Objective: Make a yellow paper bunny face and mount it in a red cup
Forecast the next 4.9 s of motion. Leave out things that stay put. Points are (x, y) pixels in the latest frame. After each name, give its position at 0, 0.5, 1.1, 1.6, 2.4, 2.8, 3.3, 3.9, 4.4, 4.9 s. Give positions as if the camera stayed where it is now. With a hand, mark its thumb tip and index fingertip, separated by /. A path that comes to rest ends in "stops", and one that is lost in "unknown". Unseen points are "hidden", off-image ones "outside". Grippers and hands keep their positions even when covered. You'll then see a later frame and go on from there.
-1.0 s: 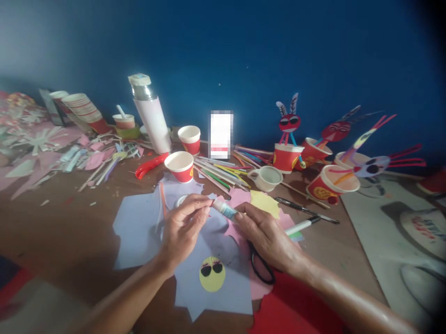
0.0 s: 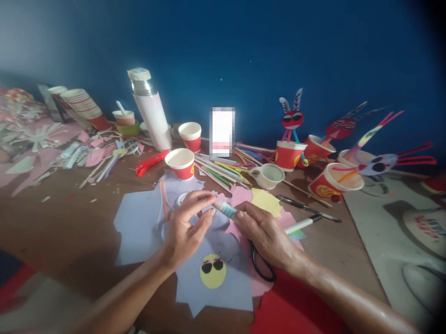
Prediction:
white glue stick: (226, 209) (226, 207) (226, 207) (227, 205) (212, 207) (216, 212) (221, 210) (220, 209) stops
small red paper triangle: (213, 200) (213, 200) (212, 200) (196, 191) (225, 221) (227, 227) hidden hidden hidden hidden
left hand: (212, 211)/(220, 200) (210, 209)/(217, 204) (210, 201)/(215, 202) (194, 191)/(198, 188) (218, 220)/(228, 221) (222, 224)/(232, 228) (225, 225)/(233, 227) (221, 222)/(229, 221) (220, 221)/(227, 221) (218, 218)/(224, 219)
right hand: (237, 211)/(237, 227) (238, 210)/(241, 227) (235, 211)/(235, 226) (237, 209)/(237, 224) (226, 220)/(227, 241) (224, 222)/(229, 237) (220, 230)/(233, 227) (226, 224)/(227, 230) (227, 222)/(228, 230) (225, 223)/(230, 228)

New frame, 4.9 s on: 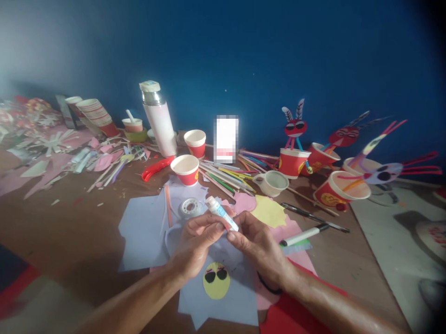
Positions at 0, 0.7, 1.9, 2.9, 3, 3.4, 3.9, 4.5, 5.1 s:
white glue stick: (223, 214) (222, 213) (216, 211) (196, 190) (204, 195) (227, 218) (225, 228) (222, 235) (220, 193)
clear glue stick cap: hidden hidden hidden (206, 221) (219, 222) (246, 203) (243, 219) (238, 228) (232, 197)
small red paper triangle: hidden hidden hidden (204, 210) (211, 216) (229, 242) (232, 253) (231, 259) (192, 194)
left hand: (223, 225)/(229, 226) (226, 225)/(232, 226) (213, 213)/(217, 212) (200, 204)/(205, 209) (207, 211)/(212, 217) (228, 235)/(231, 244) (230, 246)/(233, 256) (231, 250)/(232, 261) (190, 191)/(193, 191)
right hand: (230, 230)/(234, 236) (235, 221)/(233, 245) (223, 230)/(236, 228) (209, 228)/(208, 216) (221, 229)/(218, 217) (246, 208)/(242, 197) (240, 223)/(240, 215) (234, 235)/(235, 231) (232, 196)/(233, 194)

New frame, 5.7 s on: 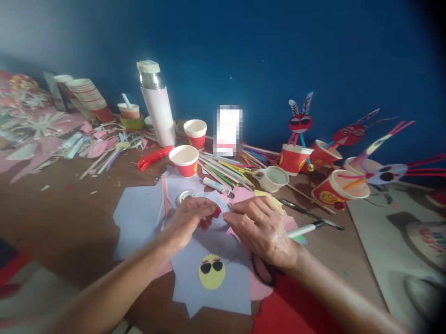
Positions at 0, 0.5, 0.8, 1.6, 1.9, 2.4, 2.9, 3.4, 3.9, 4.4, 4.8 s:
small red paper triangle: (217, 212) (220, 215) (226, 212) (221, 231) (217, 258) (227, 264) (224, 270) stops
left hand: (217, 208)/(218, 213) (221, 208)/(223, 222) (222, 212)/(222, 215) (203, 242)/(206, 246) (197, 285)/(207, 287) (205, 276)/(214, 274) (205, 270)/(215, 273) (205, 272)/(214, 275) (206, 272)/(214, 273) (206, 273)/(217, 272) (207, 272)/(219, 272)
right hand: (236, 218)/(227, 218) (230, 215)/(229, 219) (231, 208)/(239, 218) (228, 230)/(233, 237) (225, 254)/(227, 263) (236, 261)/(237, 272) (236, 264)/(232, 273) (233, 264)/(233, 270) stops

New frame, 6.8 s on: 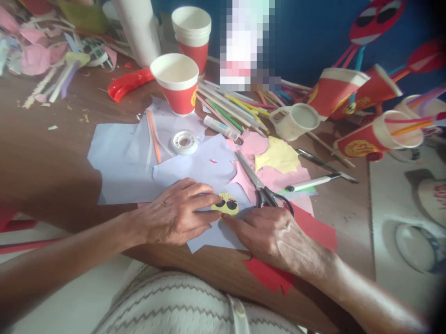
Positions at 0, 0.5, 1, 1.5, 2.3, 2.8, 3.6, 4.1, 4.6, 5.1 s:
left hand: (209, 219)/(221, 217) (207, 218)/(223, 218) (206, 216)/(216, 217) (213, 229)/(223, 218) (211, 223)/(221, 218) (211, 224)/(217, 219) (208, 220)/(215, 217) (207, 202)/(215, 191) (207, 196)/(213, 194) (206, 198)/(213, 199)
right hand: (242, 228)/(224, 217) (251, 225)/(236, 218) (244, 227)/(229, 219) (242, 226)/(230, 221) (235, 234)/(228, 227) (238, 229)/(224, 217) (239, 234)/(231, 230) (248, 199)/(243, 199) (244, 194)/(245, 203) (240, 193)/(242, 204)

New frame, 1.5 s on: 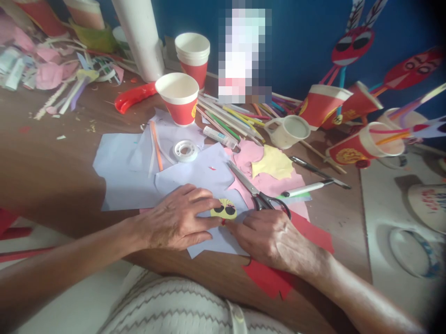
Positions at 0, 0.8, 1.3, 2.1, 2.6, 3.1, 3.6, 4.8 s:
left hand: (212, 234)/(222, 224) (210, 228)/(220, 223) (210, 230)/(216, 224) (208, 226)/(214, 222) (207, 208)/(214, 197) (206, 202)/(213, 200) (206, 204)/(212, 204) (200, 204)/(211, 209)
right hand: (241, 231)/(229, 226) (234, 239)/(227, 232) (236, 235)/(223, 222) (237, 238)/(229, 235) (245, 204)/(241, 205) (241, 200)/(243, 208) (238, 199)/(240, 210) (226, 222)/(226, 206)

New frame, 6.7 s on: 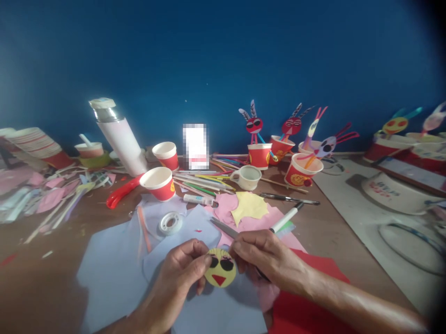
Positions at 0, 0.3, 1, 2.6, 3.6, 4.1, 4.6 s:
small red paper triangle: (219, 279) (222, 285) (205, 274) stops
round yellow paper face: (220, 268) (223, 274) (210, 266) stops
black-handled scissors: (235, 236) (235, 236) (235, 236) (266, 227) (253, 208) (248, 201) (241, 215)
yellow paper scrap: (249, 207) (249, 207) (249, 207) (251, 203) (198, 196) (195, 197) (189, 198)
left hand: (212, 254)/(206, 266) (217, 261)/(210, 276) (205, 255)/(216, 247) (249, 210)/(255, 216) (202, 204)/(197, 221) (196, 205)/(197, 218) (189, 207)/(191, 214)
right hand: (232, 244)/(240, 270) (235, 264)/(240, 277) (263, 219)/(262, 225) (270, 223)/(265, 266) unknown

